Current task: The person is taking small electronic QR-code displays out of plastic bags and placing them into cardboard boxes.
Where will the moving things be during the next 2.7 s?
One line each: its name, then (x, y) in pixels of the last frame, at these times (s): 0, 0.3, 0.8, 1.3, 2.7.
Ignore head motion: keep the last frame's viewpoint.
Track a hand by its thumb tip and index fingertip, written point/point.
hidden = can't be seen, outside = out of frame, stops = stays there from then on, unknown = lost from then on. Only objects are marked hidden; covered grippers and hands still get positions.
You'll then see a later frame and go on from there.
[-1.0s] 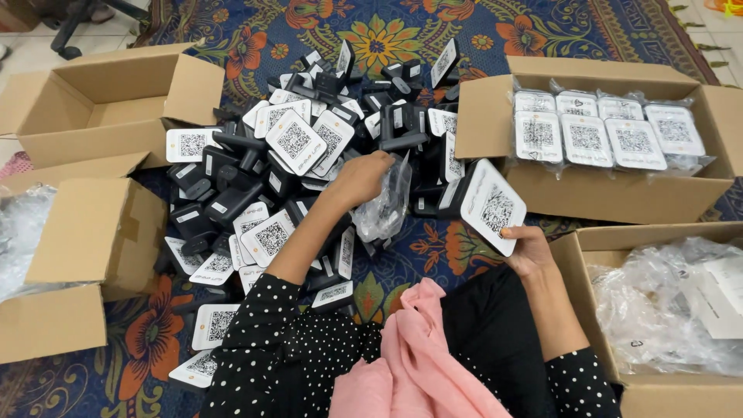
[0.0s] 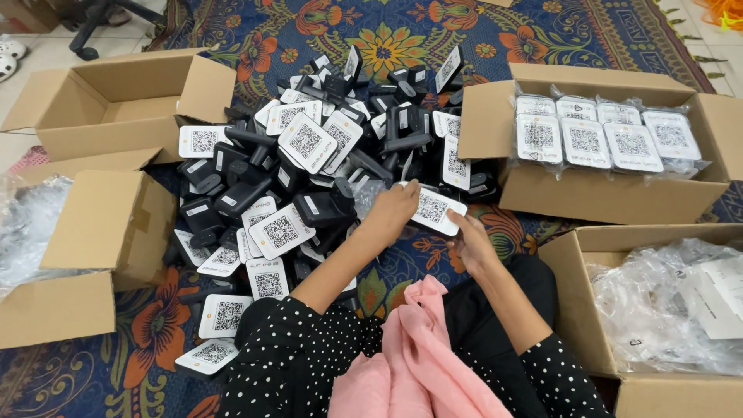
black and white QR-code display: (432, 209) (415, 201) (407, 193) (423, 233) (451, 187)
clear plastic bag: (371, 197) (374, 172) (424, 192) (421, 223) (464, 187)
left hand: (401, 209)/(411, 192) (423, 209)/(438, 178) (478, 233)/(496, 209) (395, 177)/(415, 175) (429, 154)/(449, 161)
right hand: (449, 212)/(443, 213) (436, 220)/(437, 204) (416, 218)/(440, 191) (435, 196)/(432, 182) (485, 176)/(472, 169)

